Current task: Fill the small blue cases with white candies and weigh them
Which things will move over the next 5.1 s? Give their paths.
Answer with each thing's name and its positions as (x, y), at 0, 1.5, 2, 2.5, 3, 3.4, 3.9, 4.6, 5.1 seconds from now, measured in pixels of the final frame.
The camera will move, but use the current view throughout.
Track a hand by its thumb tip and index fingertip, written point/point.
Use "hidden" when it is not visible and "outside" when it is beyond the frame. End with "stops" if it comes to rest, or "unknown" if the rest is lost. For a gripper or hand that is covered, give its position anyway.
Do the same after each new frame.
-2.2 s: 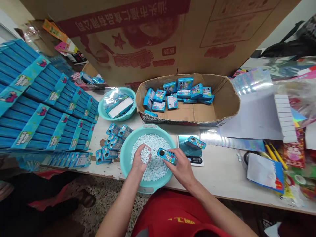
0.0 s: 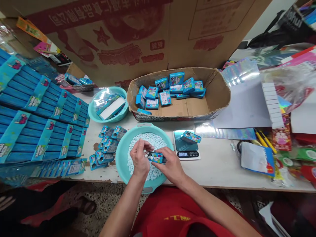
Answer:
small blue candy case: (156, 157) (151, 157) (152, 156) (153, 157) (157, 162) (193, 172) (223, 168) (203, 149) (191, 139)
small blue candy case: (192, 137) (192, 137) (192, 137) (192, 137) (192, 137) (192, 137) (194, 137) (164, 126) (93, 141)
left hand: (141, 141)/(148, 145) (135, 143)/(137, 145) (137, 138)/(137, 142) (139, 137)/(139, 140) (133, 137)/(134, 141) (166, 144)/(163, 145) (194, 135)/(192, 132) (156, 132)/(155, 133) (95, 142)/(93, 146)
right hand: (153, 163)/(154, 154) (149, 161)/(150, 153) (149, 161)/(151, 152) (150, 161)/(152, 153) (154, 169)/(157, 157) (191, 176)/(193, 166) (222, 170)/(223, 165) (201, 151)/(203, 145) (188, 110)/(191, 104)

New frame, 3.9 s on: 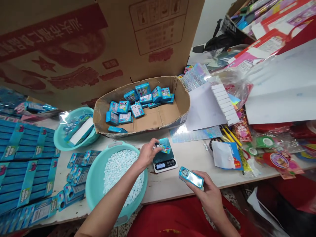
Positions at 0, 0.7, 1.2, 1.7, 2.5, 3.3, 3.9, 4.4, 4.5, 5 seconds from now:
small blue candy case: (191, 178) (174, 160) (163, 151) stops
small blue candy case: (163, 149) (129, 145) (61, 174) (64, 173) stops
small blue candy case: (137, 110) (137, 110) (137, 110) (139, 127) (143, 170) (131, 180) (130, 176) (129, 176) (129, 175) (129, 178)
left hand: (162, 147)/(161, 144) (120, 155)/(120, 156) (63, 175)/(62, 180) (123, 180)/(120, 174) (121, 171)/(124, 174) (98, 172)/(103, 172) (99, 168)/(103, 168) (98, 167)/(103, 167) (97, 167)/(102, 168) (94, 169)/(100, 168)
right hand: (189, 181)/(192, 174) (169, 164)/(174, 156) (149, 125)/(152, 119) unknown

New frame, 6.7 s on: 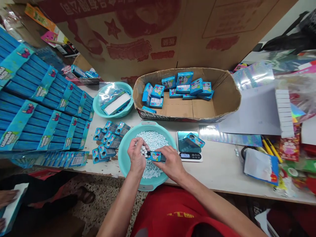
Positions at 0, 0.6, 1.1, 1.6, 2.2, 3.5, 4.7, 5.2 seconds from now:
small blue candy case: (155, 156) (159, 153) (157, 156) (211, 176) (232, 177) (227, 176) (223, 176) (221, 173)
left hand: (142, 137)/(143, 140) (144, 135)/(146, 139) (137, 134)/(141, 138) (155, 148)/(153, 149) (190, 134)/(194, 136) (182, 129)/(182, 130) (163, 159)/(162, 160) (159, 144)/(159, 147)
right hand: (154, 161)/(155, 150) (157, 159)/(157, 150) (158, 162)/(158, 151) (210, 181)/(211, 172) (233, 181)/(233, 175) (225, 179)/(227, 173) (221, 178)/(224, 173) (220, 175)/(223, 170)

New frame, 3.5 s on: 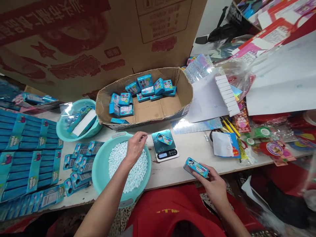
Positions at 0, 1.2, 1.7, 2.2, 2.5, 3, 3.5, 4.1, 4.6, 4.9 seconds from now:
small blue candy case: (197, 168) (193, 168) (191, 166) (191, 165) (192, 166) (193, 168) (193, 167) (191, 168) (192, 170) (193, 170)
left hand: (146, 137)/(147, 137) (140, 170)/(141, 171) (131, 157)/(134, 158) (136, 155)/(136, 157) (137, 156)/(136, 158) (138, 157)/(136, 157) (138, 156)/(136, 157) (137, 158)/(135, 158) stops
right hand: (195, 172)/(198, 164) (191, 172)/(195, 165) (190, 169)/(194, 163) (189, 168)/(193, 162) (190, 169)/(194, 163) (191, 170)/(195, 164) (191, 170)/(195, 164) (189, 172)/(193, 165) (191, 174)/(195, 167) (191, 174)/(195, 167)

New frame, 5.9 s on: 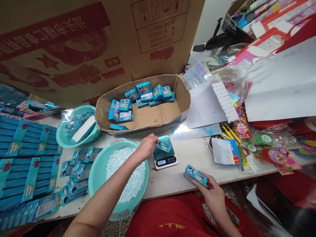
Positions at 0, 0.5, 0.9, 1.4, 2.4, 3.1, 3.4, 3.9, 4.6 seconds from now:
left hand: (154, 143)/(158, 146) (150, 141)/(153, 142) (135, 160)/(135, 159) (138, 181)/(141, 177) (154, 145)/(160, 144) (130, 162)/(130, 163) (142, 153)/(143, 154) (155, 143)/(156, 145) (135, 175)/(134, 177)
right hand: (194, 179)/(198, 173) (195, 178)/(199, 171) (191, 179)/(195, 173) (187, 181)/(192, 174) (192, 180)/(196, 173) (191, 180)/(195, 173) (190, 181)/(195, 174) (195, 181)/(199, 175) (190, 180)/(195, 174)

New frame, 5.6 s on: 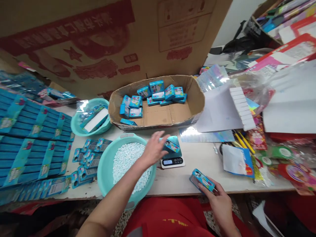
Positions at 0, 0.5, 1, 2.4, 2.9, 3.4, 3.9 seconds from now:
small blue candy case: (171, 146) (83, 146) (68, 164) stops
small blue candy case: (203, 181) (194, 167) (174, 147) stops
left hand: (166, 150)/(169, 138) (81, 150)/(70, 145) (73, 163)/(67, 165) (143, 153)/(144, 155) (166, 142)/(171, 142) (143, 150)/(142, 150) (139, 161)/(139, 161)
right hand: (201, 182)/(206, 178) (186, 167)/(193, 162) (171, 150)/(175, 143) (195, 168)/(197, 165) (206, 170)/(206, 168) (202, 168)/(202, 166) (196, 170)/(197, 167)

